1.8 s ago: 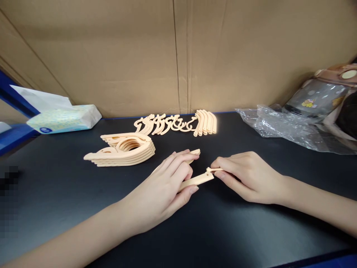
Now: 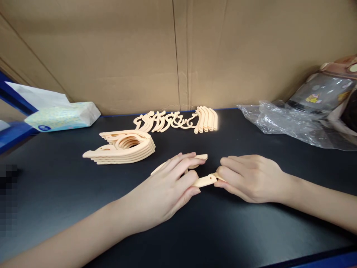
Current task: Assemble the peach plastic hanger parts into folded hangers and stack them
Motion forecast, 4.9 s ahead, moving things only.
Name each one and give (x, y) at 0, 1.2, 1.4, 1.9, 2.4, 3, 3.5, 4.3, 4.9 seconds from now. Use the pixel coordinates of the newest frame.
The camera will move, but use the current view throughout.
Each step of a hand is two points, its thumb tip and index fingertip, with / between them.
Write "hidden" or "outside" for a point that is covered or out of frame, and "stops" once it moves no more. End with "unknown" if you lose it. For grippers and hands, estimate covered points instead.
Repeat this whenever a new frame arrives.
peach folding hanger: (187, 173) (186, 175) (186, 175) (187, 176) (184, 176) (181, 174) (182, 175) (185, 182) (187, 182)
short peach hanger connector: (222, 178) (224, 183) (224, 183) (224, 187) (211, 171) (207, 176) (202, 186) (198, 188) (201, 179)
left hand: (196, 187)/(194, 191) (197, 191)/(194, 192) (197, 192)/(195, 193) (194, 192)/(192, 194) (187, 179)/(195, 170) (182, 169)/(188, 160) (183, 171)/(191, 163) (186, 171)/(194, 161) (183, 165)/(195, 162)
right hand: (217, 181)/(228, 181) (217, 180)/(228, 183) (216, 181)/(228, 184) (217, 188)/(226, 189) (221, 190)/(218, 192) (222, 190)/(217, 195) (219, 212)/(219, 207) (227, 190)/(214, 199) (222, 172)/(214, 184)

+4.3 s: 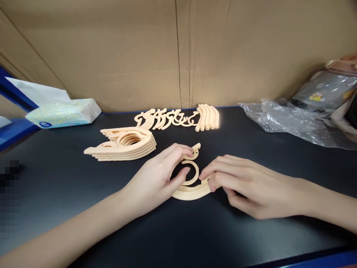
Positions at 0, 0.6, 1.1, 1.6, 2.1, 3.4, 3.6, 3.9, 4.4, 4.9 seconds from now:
peach folding hanger: (186, 179) (188, 179) (202, 184) (203, 184) (193, 166) (171, 148) (137, 128) (120, 135) stops
short peach hanger connector: (200, 185) (203, 176) (209, 171) (195, 168) hidden hidden hidden hidden hidden hidden
left hand: (187, 168)/(195, 158) (184, 162)/(196, 159) (181, 180)/(203, 165) (196, 204)/(206, 157) (195, 182)/(196, 146) (179, 165)/(187, 132) (148, 139)/(152, 113) (123, 139)/(133, 118) (132, 144)/(139, 124) (128, 143)/(139, 124)
right hand: (228, 188)/(215, 196) (224, 169)/(215, 181) (217, 165)/(211, 164) (214, 180)/(217, 181) (214, 160)/(221, 166) (220, 150)/(214, 167) (216, 157)/(213, 170) (214, 165)/(214, 175) stops

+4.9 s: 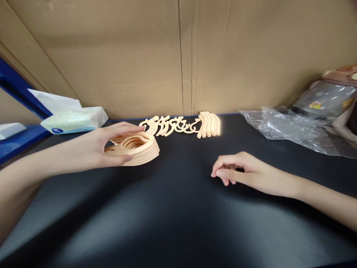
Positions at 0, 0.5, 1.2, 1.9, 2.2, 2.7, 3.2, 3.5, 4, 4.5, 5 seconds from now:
left hand: (135, 149)/(144, 131) (134, 158)/(142, 129) (135, 157)/(140, 128) (135, 155)/(140, 128) (137, 156)/(140, 128) (178, 174)/(189, 153) (200, 178)/(204, 160) stops
right hand: (215, 172)/(215, 182) (215, 174)/(215, 182) (215, 175)/(215, 183) (216, 175)/(216, 183) (216, 175)/(215, 183) (216, 175)/(214, 182) (217, 143)/(216, 149) (219, 115)/(221, 112) (212, 115)/(215, 114) stops

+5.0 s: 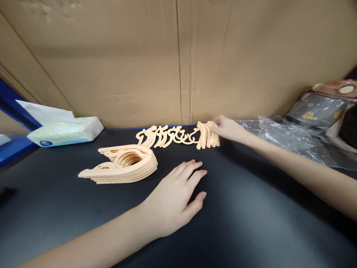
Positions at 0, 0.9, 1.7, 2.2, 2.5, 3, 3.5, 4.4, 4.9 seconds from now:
pair of long peach hanger arms: (214, 132) (216, 126) (209, 177) (209, 181) (209, 181) (209, 181) (211, 183) (207, 181) (213, 196)
peach hanger hook: hidden hidden hidden hidden hidden hidden hidden (178, 136) (192, 164)
left hand: (203, 194)/(207, 174) (202, 190)/(207, 169) (196, 180)/(194, 179) (200, 186)/(196, 181) (198, 184)/(195, 182) (198, 185)/(196, 182) (197, 186)/(194, 183) (195, 184)/(194, 182) (197, 200)/(196, 201)
right hand: (209, 126)/(215, 122) (210, 123)/(208, 122) (212, 180)/(205, 171) (212, 185)/(202, 172) (211, 186)/(202, 173) (208, 185)/(201, 171) (199, 152)/(196, 152) (182, 142)/(182, 143) (200, 176)/(200, 176)

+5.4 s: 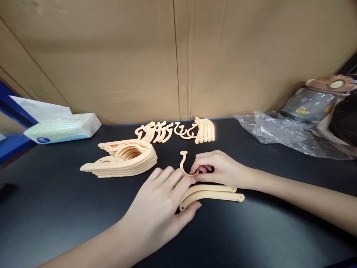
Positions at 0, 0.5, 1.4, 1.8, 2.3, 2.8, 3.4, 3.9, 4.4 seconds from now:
peach hanger hook: (184, 166) (183, 169) (183, 177) (182, 169) stops
pair of short peach hanger connectors: (150, 132) (150, 132) (150, 132) (150, 132) (150, 132) (150, 133) (171, 139) (196, 146) (212, 152)
left hand: (196, 198)/(195, 186) (194, 185)/(188, 176) (195, 170)/(185, 165) (146, 119)/(139, 125) (154, 127)/(146, 128) (155, 128)/(146, 129) unknown
right hand: (192, 179)/(193, 178) (192, 179)/(191, 179) (194, 173)/(193, 178) (194, 175)/(194, 179) (194, 174)/(194, 178) (195, 174)/(194, 179) (194, 175)/(194, 180) (217, 135)/(209, 116) (226, 146)/(222, 142)

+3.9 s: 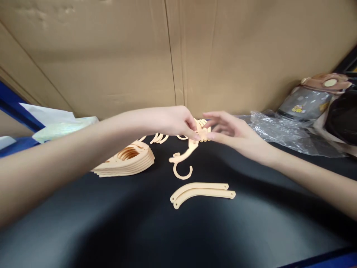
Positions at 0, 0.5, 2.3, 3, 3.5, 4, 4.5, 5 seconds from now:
peach hanger hook: (178, 168) (178, 168) (178, 168) (178, 168) (179, 169) (179, 170) (180, 167) (192, 181)
pair of short peach hanger connectors: (190, 147) (206, 152) (205, 161) stops
left hand: (201, 140)/(193, 139) (202, 154)/(202, 159) unknown
right hand: (206, 136)/(200, 118) (217, 146)/(215, 142) unknown

